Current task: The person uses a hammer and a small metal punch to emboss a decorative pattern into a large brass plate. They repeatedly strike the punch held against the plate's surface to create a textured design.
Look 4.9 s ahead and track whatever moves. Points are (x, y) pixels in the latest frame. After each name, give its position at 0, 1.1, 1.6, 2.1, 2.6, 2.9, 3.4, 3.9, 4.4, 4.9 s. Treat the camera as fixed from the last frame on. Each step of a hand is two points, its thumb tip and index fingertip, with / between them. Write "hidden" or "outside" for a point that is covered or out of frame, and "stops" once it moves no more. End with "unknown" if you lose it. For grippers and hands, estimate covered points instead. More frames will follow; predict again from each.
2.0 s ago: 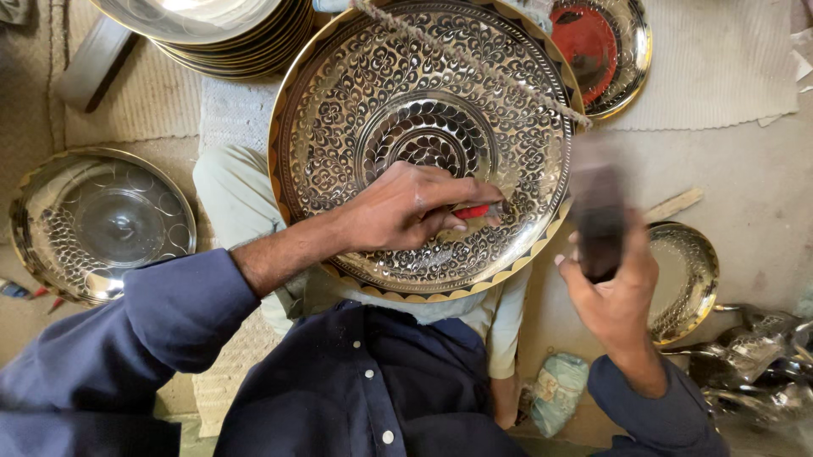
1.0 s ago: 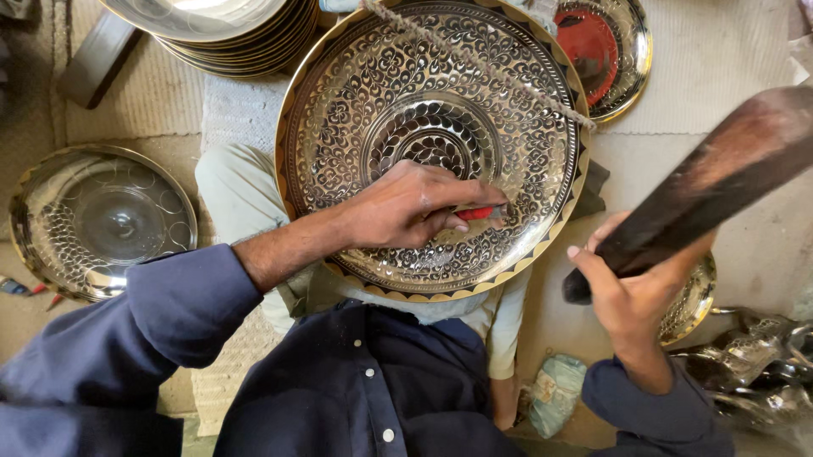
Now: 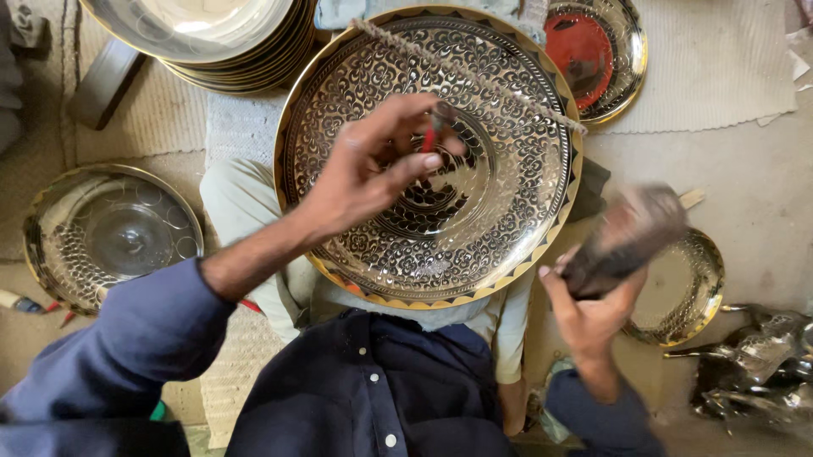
dark wooden mallet: (625, 241) (704, 321) (543, 224) (598, 220) (587, 223) (536, 220) (564, 221) (601, 220) (577, 224) (554, 215)
small red metal punch: (431, 137) (473, 211) (470, 212) (472, 213) (471, 214) (467, 214) (468, 217) (469, 217) (463, 209) (464, 208)
left hand: (433, 158)/(446, 103) (453, 224)/(487, 191) (448, 220)/(488, 193) (451, 221)/(493, 193) (445, 221)/(488, 197) (447, 222)/(488, 198) (442, 219)/(488, 197) (449, 226)/(491, 200) (454, 226)/(481, 185) (454, 226)/(482, 192)
right hand: (548, 271)/(614, 233) (627, 302)/(756, 318) (566, 272)/(606, 222) (566, 266)/(618, 213) (561, 272)/(586, 215) (559, 262)/(602, 215) (557, 265)/(602, 211) (558, 267)/(607, 219) (590, 261)/(627, 232) (559, 269)/(587, 214)

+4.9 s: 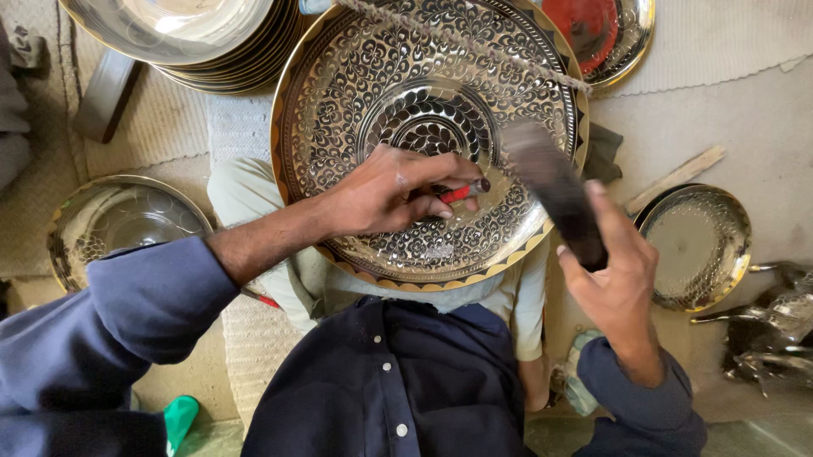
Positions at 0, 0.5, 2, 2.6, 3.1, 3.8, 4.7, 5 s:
dark wooden mallet: (556, 193) (605, 187) (537, 201) (625, 187) (528, 215) (535, 215) (596, 229) (634, 238)
left hand: (450, 212)/(476, 174) (450, 213)/(476, 176) (439, 208)/(479, 184) (448, 214)/(482, 186) (446, 211)/(482, 189) (443, 213)/(484, 194) (435, 205)/(474, 179) (432, 202)/(474, 181)
right hand: (566, 249)/(591, 190) (561, 242)/(614, 178) (560, 246)/(600, 191) (561, 243)/(593, 197) (560, 255)/(594, 200) (558, 258)/(598, 208) (526, 269)/(611, 255) (558, 263)/(619, 250)

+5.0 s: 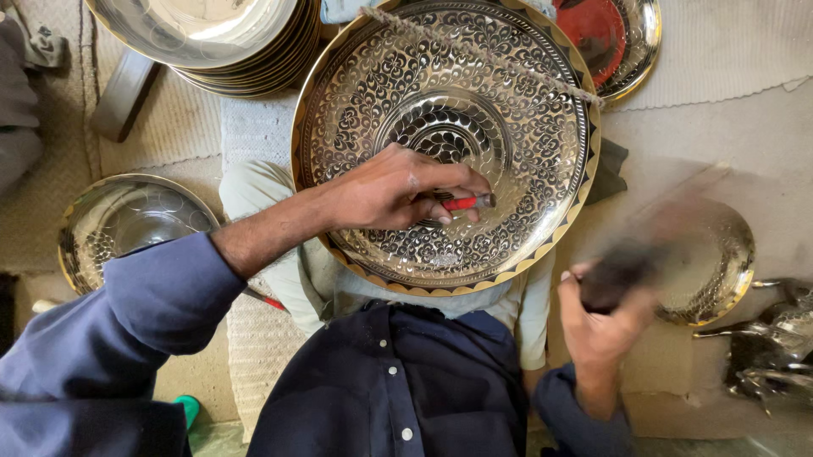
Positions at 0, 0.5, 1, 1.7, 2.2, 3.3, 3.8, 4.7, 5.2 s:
dark wooden mallet: (642, 248) (523, 214) (538, 219) (558, 235) (616, 240) (541, 237) (606, 235) (746, 94) (549, 116)
small red metal punch: (464, 203) (462, 205) (462, 207) (459, 214) (460, 217) (457, 207) (464, 157) (465, 169) (465, 171)
large engraved brass plate: (445, 143) (445, 143) (445, 143) (445, 143) (445, 143) (445, 143) (441, 149) (428, 149) (428, 149)
left hand: (441, 207)/(484, 188) (439, 206)/(489, 187) (436, 205)/(491, 186) (440, 218)/(488, 199) (441, 227)/(491, 205) (444, 202)/(491, 194) (467, 180)/(471, 128) (465, 190)/(463, 137) (471, 191)/(466, 146)
right hand: (565, 271)/(627, 259) (565, 269)/(576, 222) (563, 270)/(588, 225) (549, 284)/(602, 235) (549, 284)/(623, 237) (549, 294)/(586, 253) (533, 273)/(581, 246) (627, 178)/(696, 118) (603, 167)/(627, 74)

